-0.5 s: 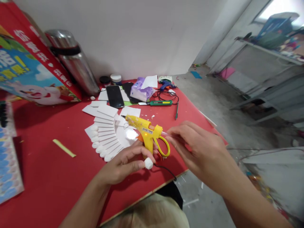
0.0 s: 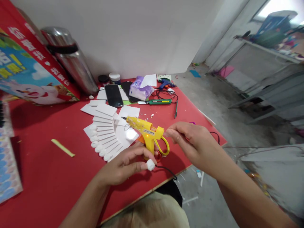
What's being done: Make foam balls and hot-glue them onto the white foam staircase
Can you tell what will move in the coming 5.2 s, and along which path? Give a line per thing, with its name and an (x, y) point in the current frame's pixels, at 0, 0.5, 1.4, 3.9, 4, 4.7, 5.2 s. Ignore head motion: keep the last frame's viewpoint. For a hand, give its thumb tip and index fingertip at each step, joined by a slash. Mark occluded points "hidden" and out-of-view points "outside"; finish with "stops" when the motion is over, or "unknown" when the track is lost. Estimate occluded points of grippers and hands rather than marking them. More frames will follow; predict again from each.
yellow hot glue gun: (148, 131) (140, 124) (136, 128) (149, 123) (153, 122) (167, 117) (165, 116)
small white foam ball: (151, 165) (143, 158) (98, 125) (92, 124) (92, 124) (92, 127) (101, 130)
left hand: (149, 164)/(154, 165) (140, 158)/(147, 156) (99, 126)/(101, 120) (91, 127)/(92, 122) (90, 127)/(92, 122) (91, 129)/(93, 124) (102, 132)/(101, 129)
right hand: (168, 130)/(174, 143) (163, 148)/(154, 142) (131, 131)/(133, 141) (144, 124)/(143, 131) unknown

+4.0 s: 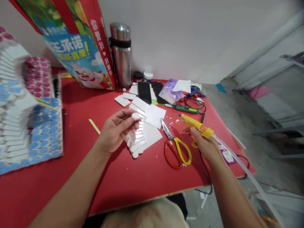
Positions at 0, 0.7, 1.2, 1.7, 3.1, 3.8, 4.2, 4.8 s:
small white foam ball: (136, 117) (137, 119) (141, 124) (148, 130) (126, 113) stops
left hand: (135, 119)/(135, 114) (137, 121)/(137, 116) (143, 125)/(141, 123) (148, 131)/(145, 131) (129, 119)/(124, 117) stops

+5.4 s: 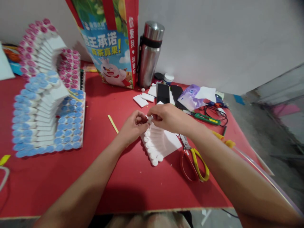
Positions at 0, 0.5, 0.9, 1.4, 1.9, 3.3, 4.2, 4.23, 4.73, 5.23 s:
white foam staircase: (159, 137) (159, 137) (159, 137) (159, 137) (160, 134) (151, 133) (141, 128) (141, 129) (137, 129) (134, 127)
left hand: (151, 124)/(145, 119) (151, 124)/(147, 118) (152, 124)/(146, 118) (150, 118)/(149, 117) (156, 115)/(150, 116) (130, 135)/(128, 125) (128, 142)/(126, 128) (127, 142)/(125, 128) (114, 147)/(112, 129) (174, 156)/(180, 149)
right hand: (157, 118)/(149, 119) (158, 118)/(147, 112) (157, 119)/(149, 118) (171, 117)/(167, 114) (164, 133)/(161, 130) (172, 154)/(166, 140) (156, 153)/(153, 138) (156, 154)/(153, 138) (150, 157)/(145, 143) (192, 165)/(194, 160)

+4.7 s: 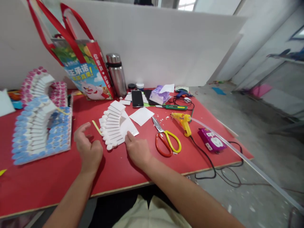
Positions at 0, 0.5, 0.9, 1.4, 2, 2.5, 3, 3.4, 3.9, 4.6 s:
red and yellow scissors: (164, 136) (163, 134) (167, 132) (172, 131) (178, 131) (181, 128) (172, 133) (164, 128) (156, 119) (158, 121)
white tissue sheet: (142, 116) (142, 116) (142, 116) (142, 116) (142, 116) (142, 116) (142, 116) (142, 116) (143, 116) (180, 149)
left hand: (96, 140)/(91, 124) (143, 134)/(148, 129) (147, 136)/(150, 130) unknown
right hand: (130, 144)/(126, 136) (165, 142)/(168, 139) (170, 140)/(171, 140) (172, 135)/(176, 143) (178, 135)/(179, 144) (182, 136)/(183, 143) (172, 140)/(181, 146) (165, 133)/(172, 135) (157, 122)/(161, 126) (191, 148)/(192, 137)

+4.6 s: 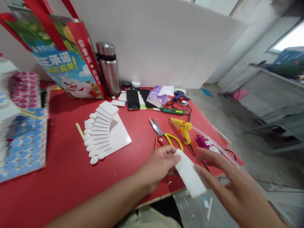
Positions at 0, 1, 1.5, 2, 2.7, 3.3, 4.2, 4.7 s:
white tissue sheet: (190, 173) (135, 122) (137, 129) (139, 129) (136, 128) (143, 131) (140, 129) (152, 135)
left hand: (188, 155)/(180, 155) (140, 128)/(138, 129) (137, 128)/(136, 132) (139, 129)/(138, 134) (137, 126)/(135, 127) (124, 124)/(124, 123) (121, 119)/(129, 118) (138, 126)/(132, 122)
right hand: (200, 169)/(198, 153) (140, 123)/(139, 127) (135, 204)/(133, 172) unknown

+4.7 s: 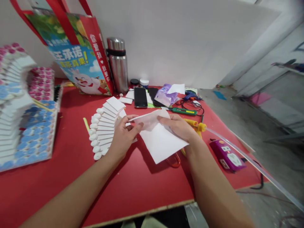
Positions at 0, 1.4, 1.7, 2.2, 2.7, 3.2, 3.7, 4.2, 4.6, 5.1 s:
white tissue sheet: (159, 135) (155, 137) (156, 137) (155, 135) (154, 145) (160, 139) (155, 156) (167, 142) (167, 143) (169, 146)
left hand: (144, 123)/(138, 119) (133, 119)/(137, 117) (145, 125)/(141, 126) (138, 122)/(139, 121) (143, 129)/(142, 126) (142, 127)/(143, 124) (139, 131)/(142, 131) (144, 127)/(143, 127) (147, 129)/(145, 128) (147, 131)/(146, 134)
right hand: (155, 118)/(155, 125) (161, 121)/(154, 125) (154, 123)/(155, 122) (156, 126)/(153, 120) (157, 120)/(144, 124) (153, 134)/(147, 128) (148, 119)/(140, 128) (146, 129)/(152, 133) stops

